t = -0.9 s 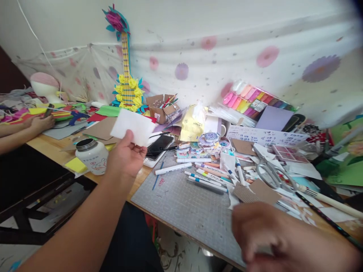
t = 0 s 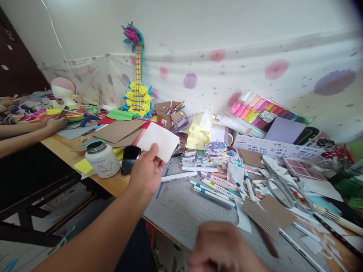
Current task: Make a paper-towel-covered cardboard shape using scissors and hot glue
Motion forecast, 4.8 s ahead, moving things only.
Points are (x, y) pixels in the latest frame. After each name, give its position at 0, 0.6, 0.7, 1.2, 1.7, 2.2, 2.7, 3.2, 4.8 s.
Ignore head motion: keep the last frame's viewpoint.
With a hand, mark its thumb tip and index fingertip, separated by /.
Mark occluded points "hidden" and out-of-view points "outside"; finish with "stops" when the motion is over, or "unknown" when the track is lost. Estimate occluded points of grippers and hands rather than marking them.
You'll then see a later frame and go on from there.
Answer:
white paper towel square: (158, 141) (166, 146) (175, 153) (200, 186) (202, 192) (209, 186) (211, 195) (211, 204) (194, 223)
white paper towel square: hidden hidden hidden hidden hidden hidden hidden (193, 175) (164, 150)
left hand: (157, 144)/(155, 144) (168, 149)/(166, 145) (179, 155)/(178, 151) (203, 179)/(204, 174) (204, 183)/(202, 190) (213, 200)/(215, 202) (213, 200)/(209, 199) (189, 169)/(187, 173) unknown
right hand: (189, 264)/outside (221, 250)/(212, 226) (224, 232)/(219, 190) (219, 192)/(220, 173) (225, 184)/(224, 176) (221, 203)/(221, 196) (219, 200)/(217, 202) (223, 198)/(219, 205) unknown

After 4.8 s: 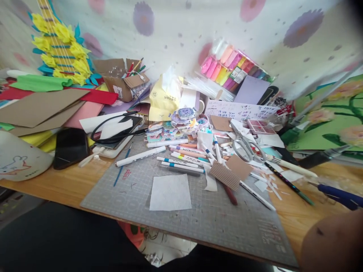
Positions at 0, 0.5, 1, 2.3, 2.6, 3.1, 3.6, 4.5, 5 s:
white paper towel square: (171, 193) (171, 193) (169, 196) (155, 187) (155, 193) (168, 190) (113, 125) stops

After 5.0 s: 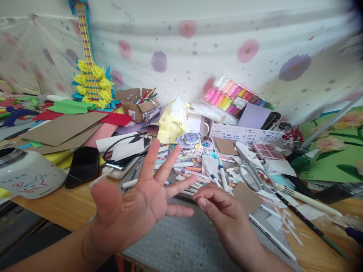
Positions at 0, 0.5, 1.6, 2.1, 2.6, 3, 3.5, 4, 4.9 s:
small folded paper towel piece: (210, 166) (210, 166) (210, 166) (210, 166) (210, 166) (209, 165) (211, 179) (190, 200) (194, 191)
left hand: (86, 179)/(156, 144) (102, 179)/(160, 145) (185, 221)/(191, 175) (183, 259)/(177, 262) (188, 266)/outside (185, 252)/(188, 249) (183, 211)/(187, 201) (186, 193)/(184, 191) (187, 197)/(189, 190)
right hand: (199, 198)/(195, 204) (197, 216)/(200, 222) unknown

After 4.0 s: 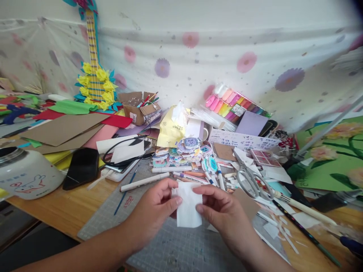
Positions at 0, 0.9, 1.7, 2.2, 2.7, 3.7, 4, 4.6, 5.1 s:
small folded paper towel piece: (189, 204) (193, 195) (192, 208) (187, 214) (185, 221) (190, 201) (190, 199) (192, 199) (191, 203)
left hand: (185, 197)/(184, 195) (186, 200)/(188, 194) (180, 190)/(184, 184) (183, 200)/(183, 184) (189, 216)/(188, 213) (178, 206)/(186, 207) (183, 210)/(185, 210) (185, 204)/(181, 210) (183, 206)/(179, 213)
right hand: (194, 210)/(194, 193) (197, 202)/(198, 187) (209, 214)/(198, 204) (198, 201)/(198, 181) (192, 208)/(190, 189) (197, 210)/(195, 211) (199, 205)/(202, 207) (196, 201)/(202, 201) (195, 204)/(197, 205)

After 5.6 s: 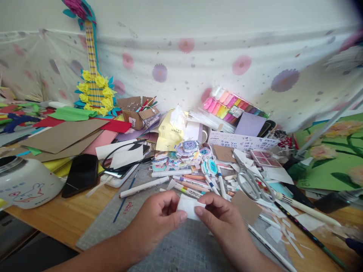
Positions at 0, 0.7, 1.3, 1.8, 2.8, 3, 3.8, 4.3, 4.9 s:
small folded paper towel piece: (190, 207) (195, 211) (193, 208) (188, 216) (189, 212) (186, 218) (187, 220) (187, 209) (187, 207)
left hand: (187, 214)/(181, 217) (183, 219)/(178, 227) (185, 215)/(178, 225) (185, 209)/(182, 212) (184, 207)/(181, 211) (185, 209)/(183, 211) (186, 206)/(180, 213) (183, 198)/(179, 208) (183, 194)/(179, 206)
right hand: (195, 208)/(198, 212) (189, 222)/(190, 218) (190, 216)/(193, 205) (188, 221)/(190, 214) (188, 215)/(196, 229) (185, 220)/(194, 233) (191, 206)/(196, 228) (188, 213)/(193, 230) (214, 182)/(210, 185)

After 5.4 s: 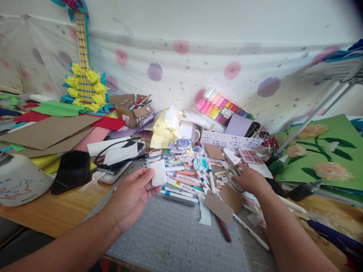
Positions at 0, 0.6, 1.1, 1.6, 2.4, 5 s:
white paper towel square: (121, 153) (121, 153) (121, 153) (121, 153) (121, 153) (133, 192)
small folded paper towel piece: (158, 173) (150, 184) (147, 187) (147, 175) stops
corrugated cardboard piece: (218, 207) (218, 207) (218, 207) (218, 207) (218, 207) (254, 186)
left hand: (156, 172)/(155, 171) (151, 179)/(145, 182) (147, 179)/(144, 182) (139, 163)/(139, 166) (164, 204)/(174, 204) (138, 173)/(138, 171)
right hand: (234, 175)/(236, 166) (231, 167)/(235, 162) (232, 170)/(235, 166) (235, 164)/(236, 159) (187, 203)/(171, 199) (258, 170)/(261, 177)

